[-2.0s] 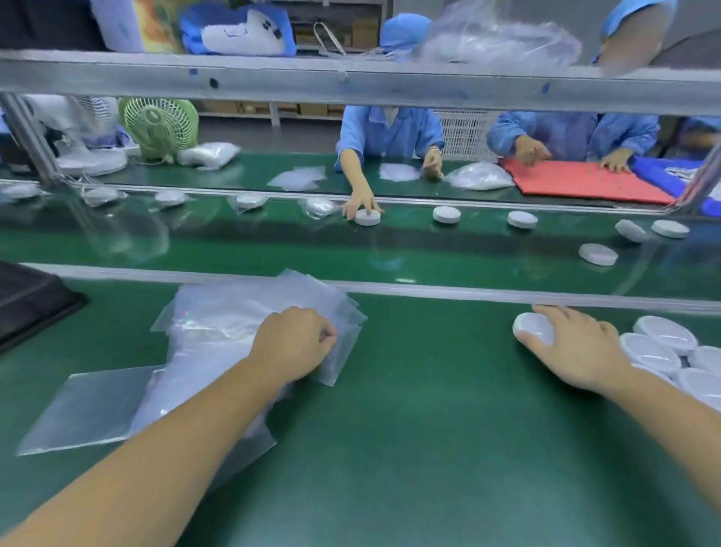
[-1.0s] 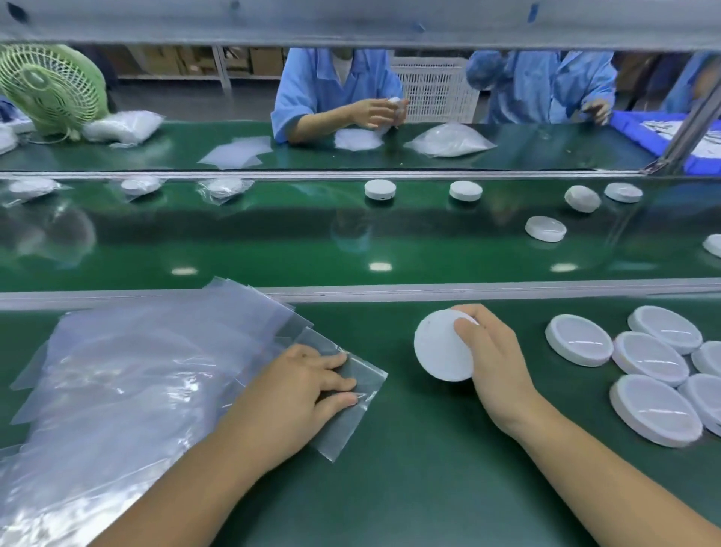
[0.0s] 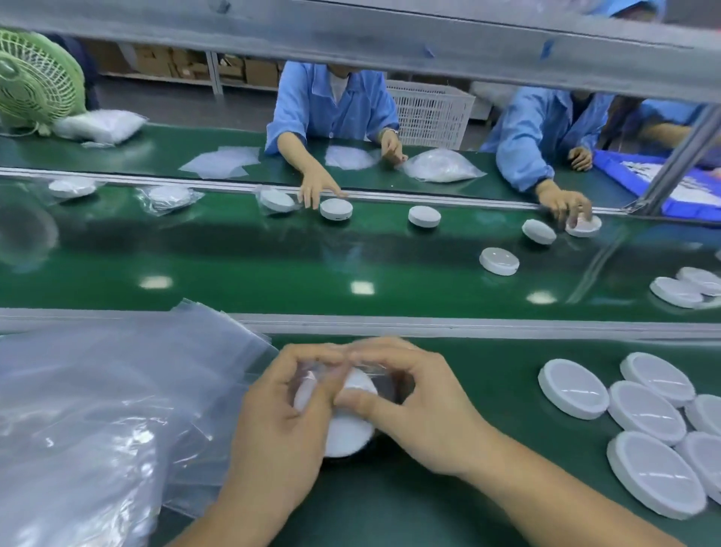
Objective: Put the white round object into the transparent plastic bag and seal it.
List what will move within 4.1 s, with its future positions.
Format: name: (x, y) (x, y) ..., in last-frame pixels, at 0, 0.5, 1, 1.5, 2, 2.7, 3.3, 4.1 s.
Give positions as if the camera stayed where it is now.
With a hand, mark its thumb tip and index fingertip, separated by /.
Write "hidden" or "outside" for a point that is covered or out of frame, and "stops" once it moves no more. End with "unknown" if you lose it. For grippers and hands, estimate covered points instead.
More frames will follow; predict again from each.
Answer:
white round disc: (338, 412) (368, 228) (136, 216) stops
white round disc: (499, 261) (499, 261) (446, 254) (335, 398) (261, 410) (362, 214) (266, 225) (266, 225)
white round disc: (573, 388) (573, 388) (573, 388) (573, 388) (573, 388) (545, 384) (514, 380) (356, 382)
transparent plastic bag: (344, 406) (360, 224) (140, 213) stops
transparent plastic bag: hidden (256, 362) (289, 387) (293, 424) (282, 402) (357, 214) (269, 226) (269, 226)
transparent plastic bag: hidden hidden hidden hidden hidden (310, 376) (336, 398) (346, 390)
left hand: (341, 372)/(342, 355) (288, 408)/(289, 408) (333, 473)/(350, 434) (321, 428)/(322, 429) (335, 396)/(331, 367) (340, 375)/(327, 392) (352, 401)/(356, 402) (384, 413)/(375, 350)
right hand: (334, 404)/(332, 376) (404, 252)/(399, 256) (455, 259)/(461, 261) (414, 397)/(379, 374) (335, 413)/(330, 388) (385, 276)/(381, 283) (509, 368)/(488, 332) (373, 359)/(383, 351)

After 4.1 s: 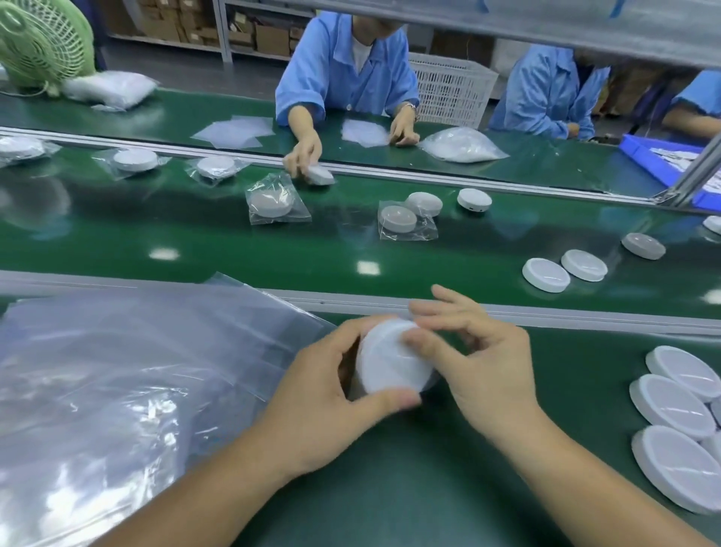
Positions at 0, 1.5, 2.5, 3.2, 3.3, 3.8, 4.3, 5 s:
white round disc: (394, 356) (421, 189) stops
white round disc: (546, 274) (417, 353) (440, 223) (249, 202) stops
white round disc: (585, 265) (585, 265) (585, 265) (382, 343) (373, 353) (432, 219) (429, 199) (429, 199)
white round disc: (678, 468) (678, 468) (678, 468) (678, 468) (678, 468) (681, 474) (682, 477) (526, 420)
transparent plastic bag: (389, 363) (423, 183) stops
transparent plastic bag: hidden (366, 346) (438, 222) (244, 208) stops
transparent plastic bag: hidden hidden (335, 334) (392, 339) (391, 343) (434, 215) (432, 199) (432, 199)
transparent plastic bag: hidden hidden hidden hidden hidden (299, 306) (327, 332) (367, 394)
left hand: (413, 389)/(404, 327) (363, 354)/(368, 353) (344, 367)/(354, 355) (387, 374)/(387, 331) (388, 368)/(379, 321) (304, 366)/(315, 350) (350, 381)/(343, 385) (370, 374)/(377, 375)
right hand: (403, 336)/(413, 328) (440, 360)/(410, 357) (455, 254)/(467, 242) (391, 349)/(385, 338) (381, 347)/(380, 339) (444, 224)/(434, 226) (653, 390)/(662, 376) (515, 420)/(484, 385)

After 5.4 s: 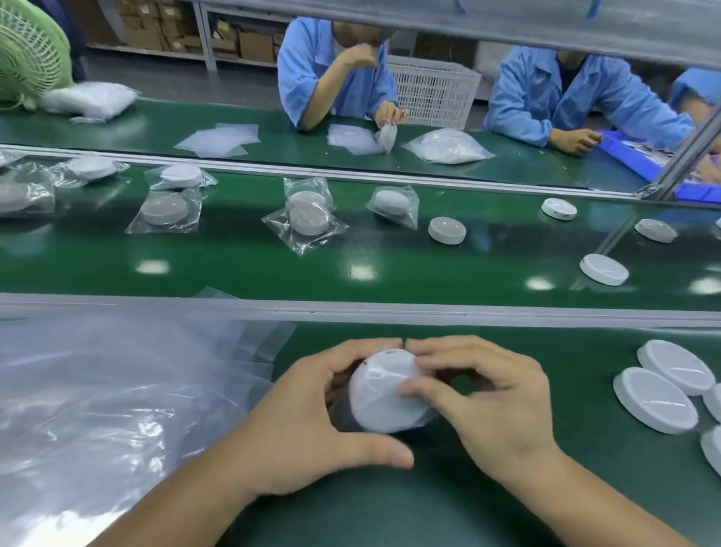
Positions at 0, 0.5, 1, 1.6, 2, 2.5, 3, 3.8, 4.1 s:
white round disc: (389, 390) (383, 239) (196, 213) stops
white round disc: (655, 399) (661, 402) (664, 403) (411, 417) (385, 442) (438, 223) (398, 228) stops
white round disc: (604, 270) (604, 270) (604, 270) (604, 270) (604, 270) (604, 270) (432, 301) (380, 352) (354, 364)
transparent plastic bag: (381, 395) (381, 243) (187, 219) stops
transparent plastic bag: hidden hidden (328, 389) (362, 444) (385, 445) (441, 224) (395, 225) stops
transparent plastic bag: hidden hidden hidden hidden hidden hidden (287, 329) (355, 371) (353, 376)
left hand: (408, 444)/(406, 351) (284, 361)/(294, 346) (350, 391)/(359, 384) (374, 386)/(386, 398) (375, 367)/(371, 352) (306, 388)/(312, 373) (320, 369)/(334, 356) (369, 399)/(368, 338) (330, 328)/(329, 324)
right hand: (397, 383)/(407, 371) (405, 238)/(399, 242) (634, 414)/(648, 376) (429, 393)/(420, 373) (379, 384)/(365, 381) (465, 234)/(466, 243) (437, 303)/(426, 282) (395, 355)/(394, 345) (345, 336)/(359, 340)

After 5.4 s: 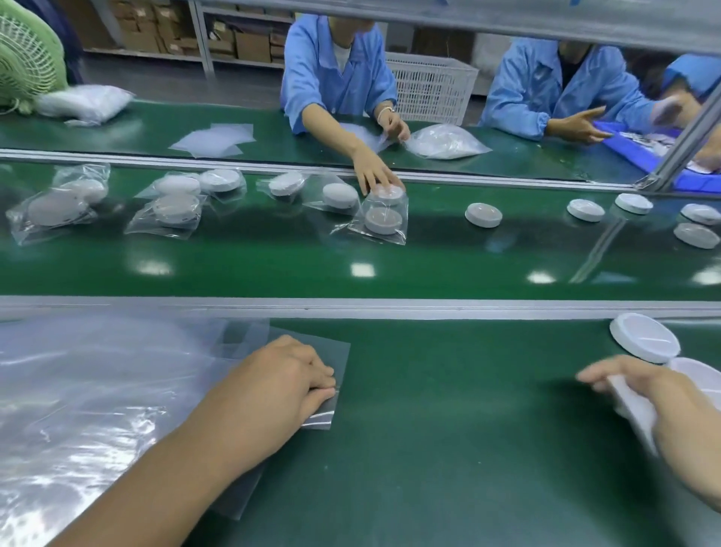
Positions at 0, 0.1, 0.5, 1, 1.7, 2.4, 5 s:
white round disc: (636, 412) (579, 401) (391, 355) (401, 380) (375, 393) (357, 368) (281, 209)
white round disc: (644, 337) (644, 337) (644, 337) (644, 337) (644, 337) (644, 337) (525, 357)
transparent plastic bag: (313, 378) (319, 383) (332, 393) (330, 392) (325, 389) (324, 374) (274, 204)
left hand: (340, 384)/(345, 381) (342, 392)/(345, 391) (353, 370)/(362, 379) (343, 379)/(352, 385) (342, 375)/(349, 378) (337, 363)/(347, 364) (258, 336)/(246, 288)
right hand: (607, 369)/(573, 374) (565, 381)/(535, 379) (375, 374)/(389, 341) (413, 310)/(403, 331) (388, 336)/(376, 344) (379, 376)/(376, 384) (530, 359)/(493, 332)

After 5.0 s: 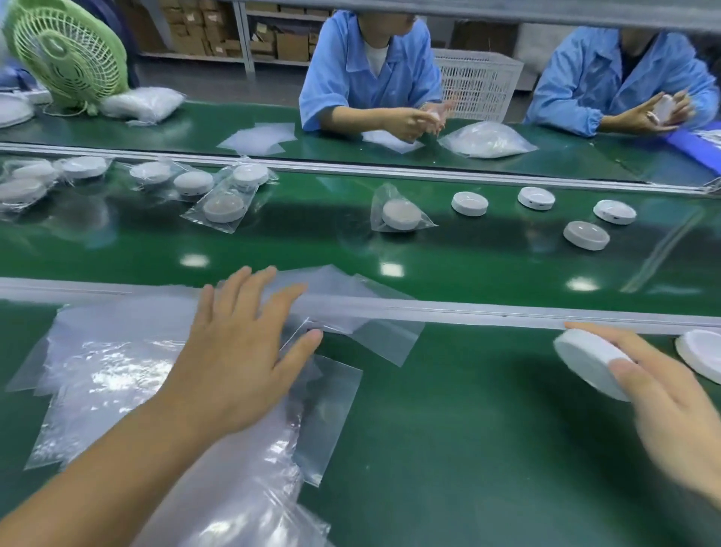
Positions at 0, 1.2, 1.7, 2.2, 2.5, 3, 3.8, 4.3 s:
white round disc: (594, 363) (461, 323) (425, 336) (393, 255) (421, 199) (394, 199) stops
white round disc: (586, 235) (586, 235) (586, 235) (586, 235) (586, 235) (465, 234) (448, 370) (478, 347)
transparent plastic bag: hidden (369, 334) (402, 343) (391, 253) (417, 199) (391, 196) stops
transparent plastic bag: hidden hidden hidden hidden (353, 335) (372, 375) (390, 367) (393, 407)
left hand: (313, 327)/(300, 281) (393, 360)/(395, 365) (399, 340)/(402, 345) (348, 296)/(336, 259) (359, 359)/(357, 320) (390, 421)/(390, 411) (392, 376)/(388, 382) (411, 415)/(411, 410)
right hand: (590, 366)/(547, 337) (454, 353)/(451, 320) (441, 360)/(431, 350) (399, 279)/(402, 262) (441, 221)/(426, 222) (479, 219)/(471, 231) (480, 377)/(454, 363) (500, 360)/(503, 355)

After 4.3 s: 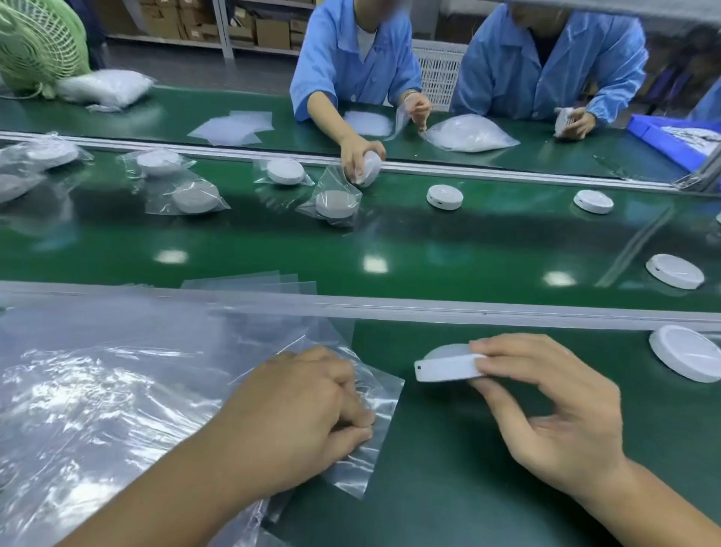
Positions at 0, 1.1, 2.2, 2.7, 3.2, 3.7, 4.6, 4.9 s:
white round disc: (451, 363) (383, 199) (350, 209) stops
white round disc: (687, 353) (687, 353) (650, 326) (447, 436) (423, 403) (383, 349) (404, 207) (404, 207)
white round disc: (675, 271) (675, 271) (675, 271) (675, 271) (675, 271) (675, 271) (499, 312) (437, 371)
transparent plastic bag: (360, 426) (379, 199) (345, 211) stops
transparent plastic bag: hidden hidden (359, 444) (366, 425) (369, 398) (384, 349) (407, 208) (407, 208)
left hand: (385, 426)/(386, 418) (302, 333)/(285, 279) (387, 439)/(400, 425) (373, 410)/(374, 413) (381, 367)/(383, 364) (377, 355)/(373, 313) (377, 417)/(383, 412) (367, 405)/(369, 407)
right hand: (477, 366)/(480, 360) (410, 211)/(411, 222) (626, 322)/(628, 314) (468, 434)/(436, 405) (468, 398)/(447, 402) (383, 305)/(397, 322) (502, 287)/(476, 299) (440, 387)/(428, 344)

